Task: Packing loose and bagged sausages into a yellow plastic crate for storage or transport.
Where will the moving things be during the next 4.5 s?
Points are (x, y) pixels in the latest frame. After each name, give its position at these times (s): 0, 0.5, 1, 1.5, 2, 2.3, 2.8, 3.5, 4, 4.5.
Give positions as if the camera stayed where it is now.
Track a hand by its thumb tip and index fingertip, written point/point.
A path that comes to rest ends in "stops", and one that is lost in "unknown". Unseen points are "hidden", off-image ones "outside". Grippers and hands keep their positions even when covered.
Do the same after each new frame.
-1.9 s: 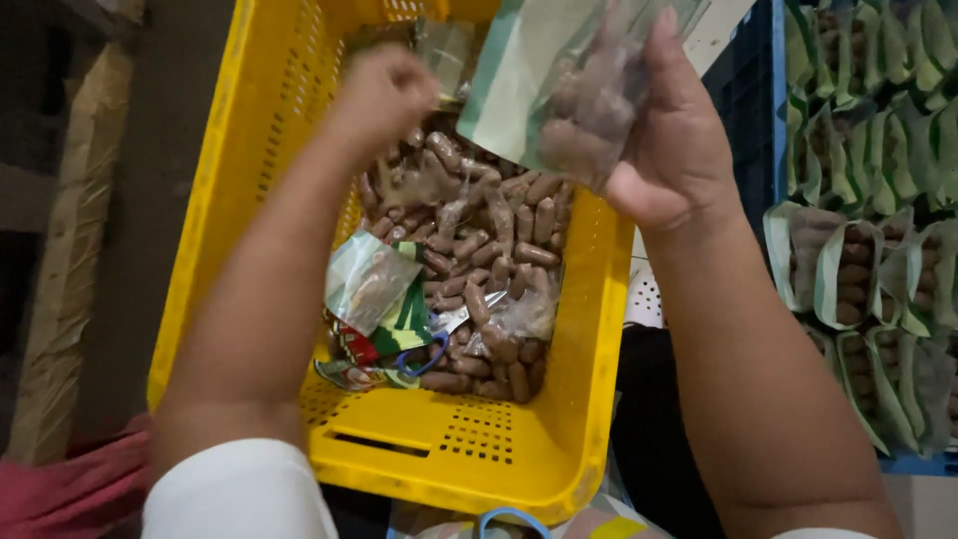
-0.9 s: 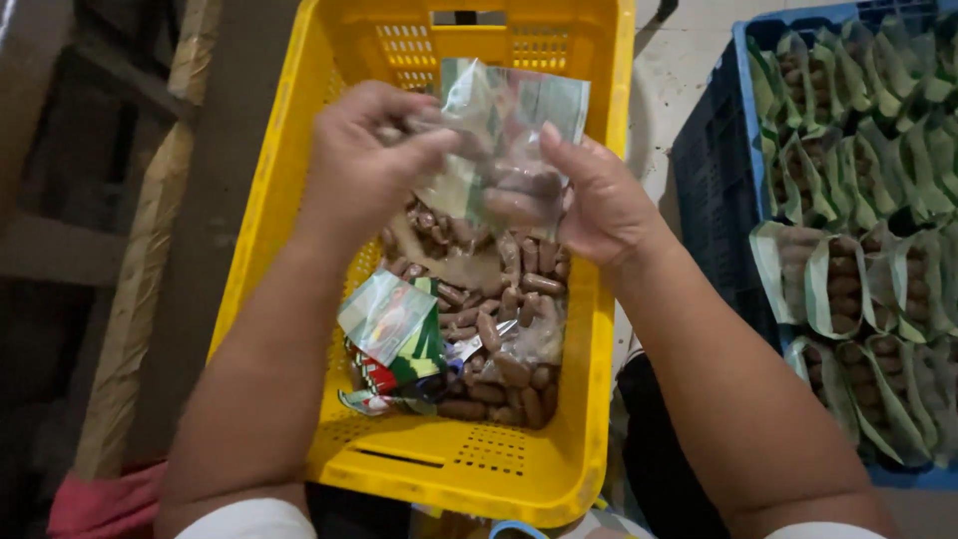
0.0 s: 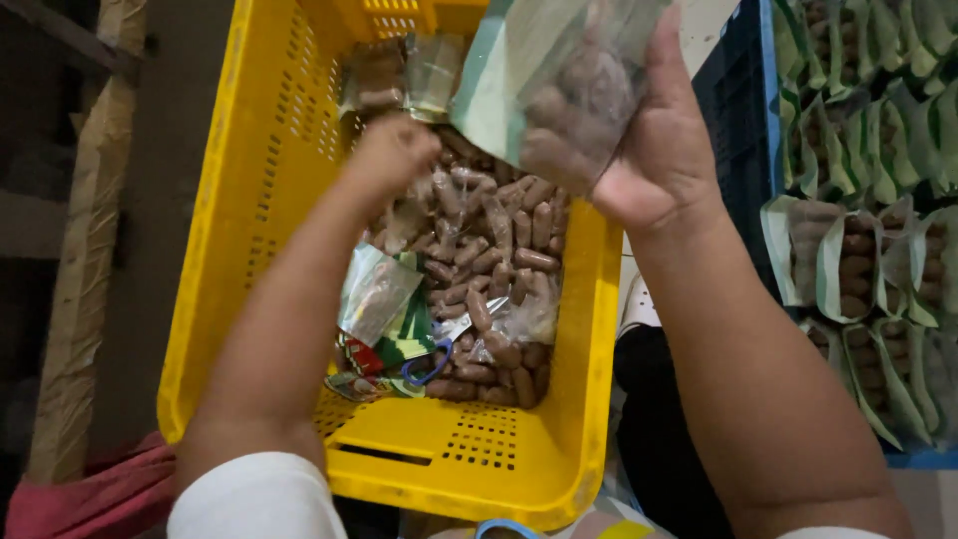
clear and green sausage pouch: (557, 87) (534, 86) (488, 160) (526, 163) (606, 91) (602, 94) (585, 85) (515, 188) (523, 171) (496, 273)
bunch of clear sausage casings: (404, 210) (411, 227) (422, 256) (462, 256) (444, 209) (421, 204) (369, 193) (425, 265) (283, 318) outside
small brown sausage: (569, 117) (545, 141) (507, 188) (543, 162) (580, 136) (602, 120) (572, 141) hidden hidden hidden
small brown sausage: hidden hidden (403, 111) (504, 150) (577, 107) (621, 82) (588, 105) hidden hidden hidden
small brown sausage: hidden hidden hidden hidden hidden hidden (396, 67) (470, 144) hidden hidden
left hand: (432, 143)/(430, 151) (450, 163)/(443, 166) (429, 118)/(399, 83) (490, 106)/(459, 126) (450, 143)/(458, 138) (480, 214)/(469, 198) (394, 100)/(398, 84) (492, 155)/(463, 170) (279, 224)/(242, 201) outside
right hand: (670, 25)/(571, 35) (633, 35)/(532, 36) (553, 95)/(480, 100) (540, 109)/(505, 110) (689, 39)/(606, 28) (716, 30)/(608, 42) (718, 23)/(567, 43) (512, 132)/(490, 143) (527, 109)/(514, 131) (523, 178)/(548, 155)

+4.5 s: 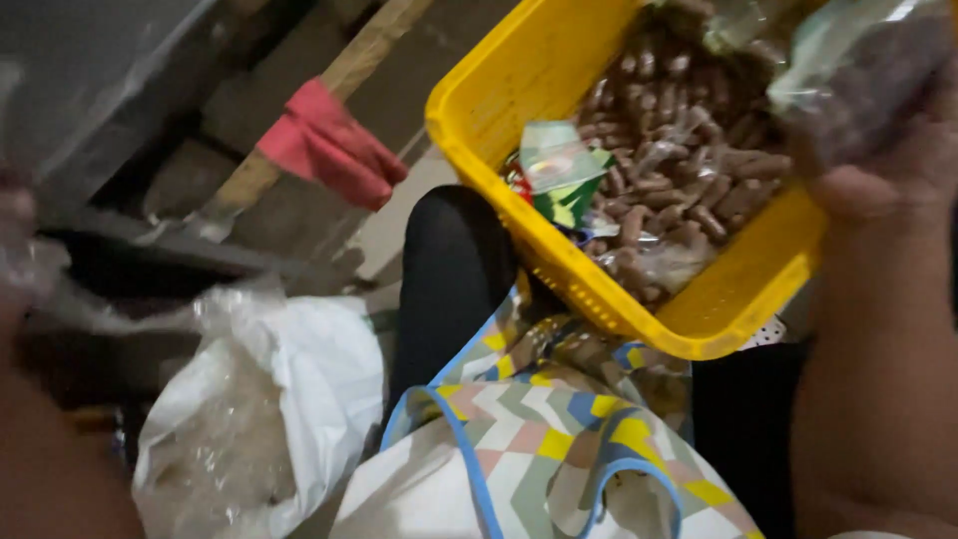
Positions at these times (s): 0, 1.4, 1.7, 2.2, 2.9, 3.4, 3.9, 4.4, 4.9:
clear and green sausage pouch: (861, 78) (831, 59) (835, 47) outside outside stops
clear and green sausage pouch: (554, 156) (554, 156) (554, 156) (554, 156) (554, 156) (566, 152) (765, 22) (858, 4) (854, 53)
left hand: (61, 257)/(22, 197) (784, 35)/(765, 17) (851, 0)/(850, 14) outside (595, 139)/(575, 121) (569, 190)/(557, 170) (730, 33)/(732, 42) outside (828, 75)/(806, 51)
right hand: (922, 36)/(897, 72) outside/(868, 38) outside/(936, 6) outside outside (941, 24)/(931, 21) (876, 40)/(872, 23) (886, 32)/(868, 37) (843, 30)/(855, 72)

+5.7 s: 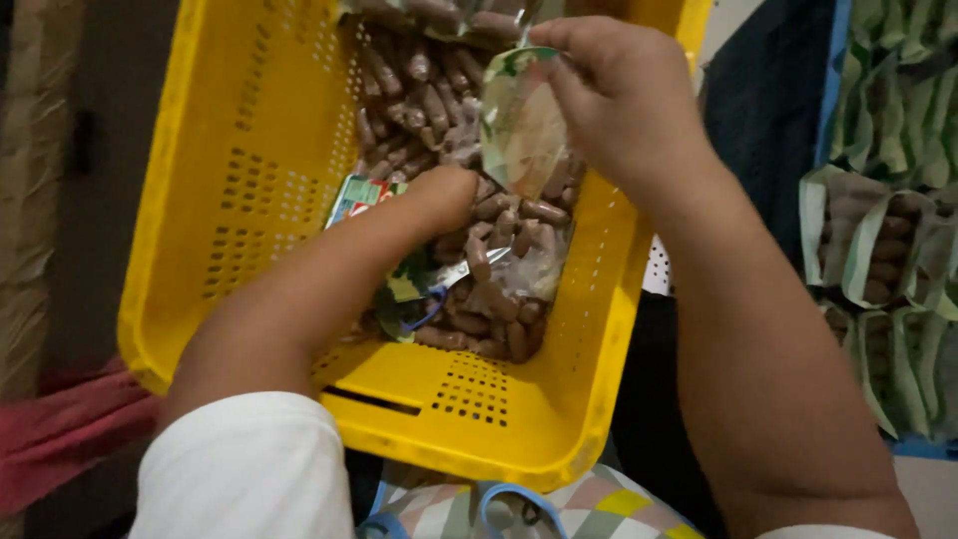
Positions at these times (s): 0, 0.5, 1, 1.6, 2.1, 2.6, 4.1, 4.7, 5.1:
clear and green sausage pouch: (524, 120) (523, 114) (488, 141) (426, 82) (440, 117) (473, 84) (645, 15) outside (595, 7)
bunch of clear sausage casings: hidden hidden hidden hidden hidden hidden hidden (418, 218) (363, 193)
small brown sausage: hidden (445, 123) hidden hidden hidden (476, 142) (578, 107) (581, 105) (571, 116)
small brown sausage: hidden hidden hidden hidden hidden hidden hidden (431, 69) (408, 72)
left hand: (465, 210)/(466, 206) (443, 135)/(456, 139) (454, 160)/(478, 157) (421, 67)/(397, 92) (468, 125)/(463, 135) (434, 96)/(391, 107) (521, 187)/(506, 187) (424, 106)/(438, 108) (382, 114)/(387, 118)
right hand: (550, 61)/(532, 32) (549, 50)/(529, 28) (509, 92)/(493, 73) (522, 74)/outside (499, 109)/(486, 87) (495, 89)/(486, 63) (634, 42)/(601, 30) outside outside

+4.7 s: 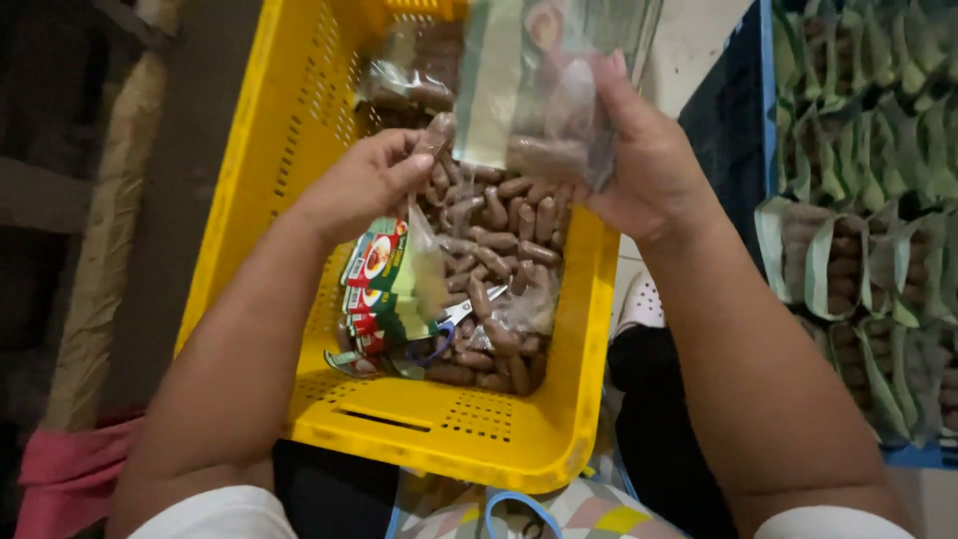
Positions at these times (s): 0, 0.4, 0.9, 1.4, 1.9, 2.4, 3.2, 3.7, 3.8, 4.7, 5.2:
clear and green sausage pouch: (551, 87) (540, 91) (474, 130) (487, 126) (508, 106) (510, 126) (506, 126) (501, 147) (497, 155) (509, 136) (540, 99)
bunch of clear sausage casings: (425, 258) (379, 237) (415, 248) (456, 261) (453, 262) (448, 263) (454, 244) hidden hidden hidden (499, 234)
small brown sausage: (546, 156) (541, 165) (497, 200) (511, 202) (533, 184) (543, 204) (532, 191) (541, 202) (538, 206) (540, 204) (567, 167)
small brown sausage: (433, 138) (414, 141) (464, 169) (481, 168) (489, 153) hidden hidden hidden hidden hidden (534, 131)
left hand: (428, 166)/(439, 167) (394, 173)/(398, 176) (423, 205)/(422, 206) (475, 189)/(456, 197) (503, 183)/(484, 164) (499, 182)/(482, 189) (485, 163)/(455, 158) (487, 212)/(496, 164) (488, 215)/(494, 168) (505, 185)/(475, 179) (500, 123)/(488, 156)
right hand: (610, 58)/(538, 70) (593, 65)/(524, 74) (488, 149)/(485, 136) (494, 135)/(496, 136) (541, 121)/(518, 122) (555, 138)/(511, 153) (532, 134)/(511, 144) (525, 149)/(514, 164) (521, 152)/(511, 169) (517, 139)/(513, 143) (560, 121)/(538, 121)

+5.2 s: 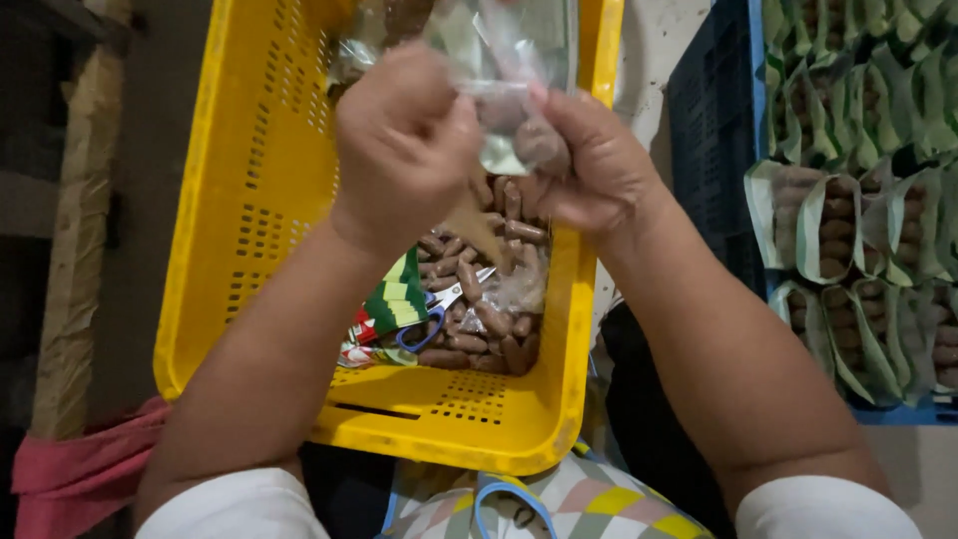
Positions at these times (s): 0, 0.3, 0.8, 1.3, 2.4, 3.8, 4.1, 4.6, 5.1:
clear and green sausage pouch: (509, 75) (566, 57) (582, 51) (570, 24) (536, 79) (554, 97) (550, 95) (587, 92) (658, 39)
bunch of clear sausage casings: (472, 222) (473, 203) (474, 185) hidden (469, 199) hidden hidden (506, 254) (476, 205)
small brown sausage: (542, 147) (585, 110) (576, 91) (558, 112) hidden hidden hidden hidden hidden
small brown sausage: (501, 109) (519, 100) (547, 86) (572, 74) hidden hidden hidden hidden hidden
small brown sausage: hidden hidden hidden hidden (518, 83) (529, 106) (542, 101) (563, 92) hidden
left hand: (465, 103)/(453, 139) (521, 55)/(502, 36) (478, 93)/(465, 104) (511, 131)/(520, 103) (497, 83)/(480, 74) (484, 86)/(470, 115) (492, 74)/(490, 92) (525, 40)/(530, 37) (544, 124)/(536, 130)
right hand: (529, 98)/(509, 99) (568, 77)/(541, 52) outside/(602, 7) outside/(559, 6) (572, 33)/(509, 63) (581, 51)/(523, 65) (554, 87)/(527, 81) (607, 69)/(531, 61) (690, 15)/outside

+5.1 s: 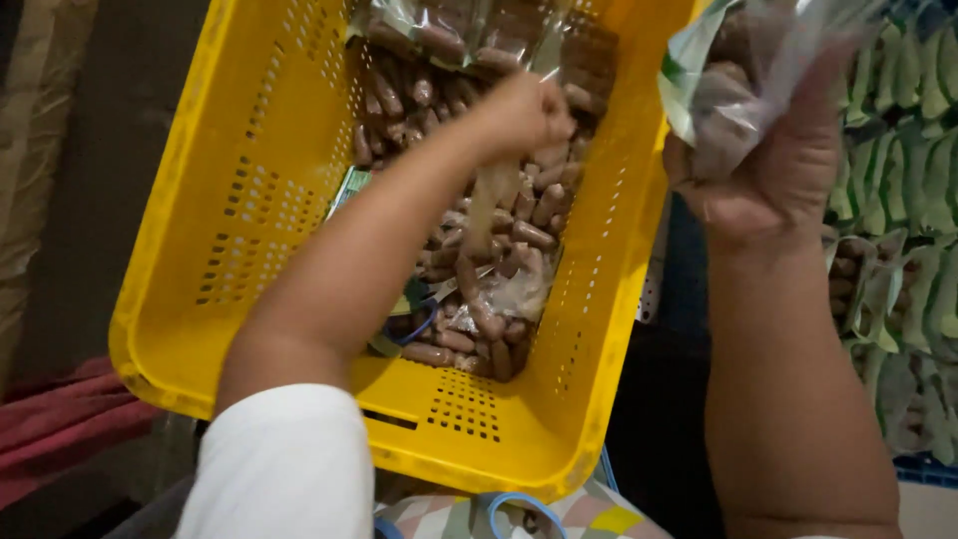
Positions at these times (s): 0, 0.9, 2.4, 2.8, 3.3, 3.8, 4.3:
clear and green sausage pouch: (756, 78) (711, 40) (662, 92) (710, 54) (708, 46) (621, 67) (525, 141)
bunch of clear sausage casings: (486, 202) (447, 199) (557, 206) (481, 168) (451, 157) (406, 141) (434, 197)
small brown sausage: hidden (514, 89) (643, 65) hidden hidden hidden hidden
small brown sausage: hidden hidden hidden hidden hidden outside (484, 115)
left hand: (573, 130)/(564, 135) (515, 117)/(517, 119) (616, 40)/(588, 49) (535, 66)/(527, 81) (488, 147)/(482, 142) (455, 5)/outside (459, 161)/(470, 148)
right hand: (801, 60)/(747, 27) (830, 17)/outside (716, 54)/(640, 22) (844, 15)/outside (833, 8)/outside (702, 25)/(639, 12) (558, 108)/(521, 109)

